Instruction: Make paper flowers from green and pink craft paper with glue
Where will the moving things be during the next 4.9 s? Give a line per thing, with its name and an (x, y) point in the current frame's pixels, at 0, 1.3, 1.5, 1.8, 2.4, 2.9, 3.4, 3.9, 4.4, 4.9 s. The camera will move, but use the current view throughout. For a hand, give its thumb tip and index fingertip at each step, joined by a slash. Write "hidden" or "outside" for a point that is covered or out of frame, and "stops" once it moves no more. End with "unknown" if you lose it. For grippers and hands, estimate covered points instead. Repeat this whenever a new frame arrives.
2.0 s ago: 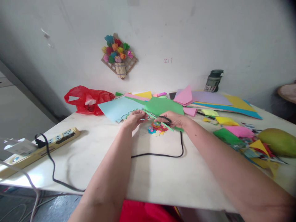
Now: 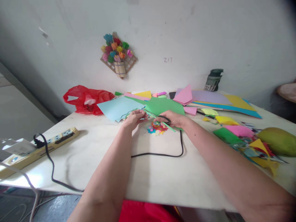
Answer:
green paper sheet: (162, 107) (163, 108) (164, 108) (164, 108) (164, 109) (163, 111) (163, 112) (162, 108) (140, 99) (129, 105)
black-handled scissors: (160, 118) (159, 118) (159, 118) (159, 118) (159, 116) (163, 110) (174, 108) (179, 106) (175, 108) (170, 108)
thin green paper strip: (161, 121) (161, 122) (161, 122) (161, 122) (160, 120) (163, 117) (166, 108) (170, 107) (168, 109) (161, 108)
left hand: (146, 113)/(145, 114) (147, 115)/(146, 115) (147, 114)/(146, 115) (147, 114)/(146, 115) (145, 113)/(145, 114) (145, 110)/(144, 111) (150, 111)/(145, 111) (148, 100)/(146, 102) (126, 96)/(125, 92) (153, 104)/(153, 110)
right hand: (156, 121)/(156, 123) (156, 121)/(160, 123) (156, 121)/(158, 123) (155, 121)/(159, 124) (156, 118)/(160, 121) (160, 118)/(159, 112) (169, 115)/(171, 109) (172, 112)/(174, 106) (168, 114)/(170, 108) (164, 115)/(166, 109)

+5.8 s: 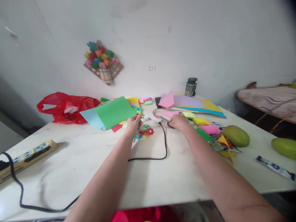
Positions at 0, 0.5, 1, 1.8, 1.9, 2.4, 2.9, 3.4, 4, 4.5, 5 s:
black-handled scissors: (166, 121) (167, 124) (177, 124) stops
thin green paper strip: (137, 130) (136, 133) (135, 133) (140, 131) (140, 131) (144, 134) (142, 132) (142, 134) stops
red paper flower: (150, 131) (150, 131) (150, 131) (154, 117) (154, 116) (154, 115) (150, 115) (150, 114) (147, 113) (147, 114) (142, 111)
left hand: (143, 114)/(141, 119) (141, 113)/(142, 119) (141, 114)/(142, 120) (149, 120)/(149, 123) (149, 121)/(150, 123) (153, 121)/(152, 124) (151, 119)/(150, 119) (150, 118)/(150, 115) (149, 117)/(147, 111) (149, 117)/(148, 114) (144, 113)/(144, 111)
right hand: (167, 126)/(172, 123) (173, 124)/(172, 122) (153, 133)/(151, 132) (154, 118)/(154, 117) (155, 116)/(155, 116) (154, 115)/(154, 115) (152, 115)/(151, 116) (152, 114)/(151, 113) (150, 115)/(149, 113) (149, 116)/(148, 113) (179, 112)/(174, 109)

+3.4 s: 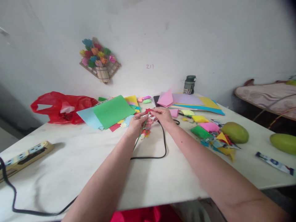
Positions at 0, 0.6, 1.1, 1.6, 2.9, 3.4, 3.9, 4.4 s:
thin green paper strip: (141, 133) (139, 133) (139, 133) (138, 132) (136, 108) (143, 110) hidden hidden
red paper flower: (148, 112) (145, 111) (145, 112) (140, 109) (124, 74) (143, 96) (140, 99) (129, 99)
pink paper cone: (173, 113) (173, 113) (173, 113) (169, 112) (142, 121) (144, 116) (141, 112) (133, 115)
left hand: (149, 116)/(148, 113) (147, 115)/(145, 109) (148, 115)/(146, 112) (143, 111)/(142, 109) (123, 83)/(122, 74) (140, 103)/(141, 96) (136, 105)/(137, 98) (128, 103)/(127, 98)
right hand: (150, 112)/(149, 111) (148, 113)/(147, 111) (148, 114)/(146, 112) (178, 110)/(172, 107) (147, 121)/(147, 120) (144, 114)/(144, 115) (140, 109)/(143, 112) (137, 108)/(137, 109)

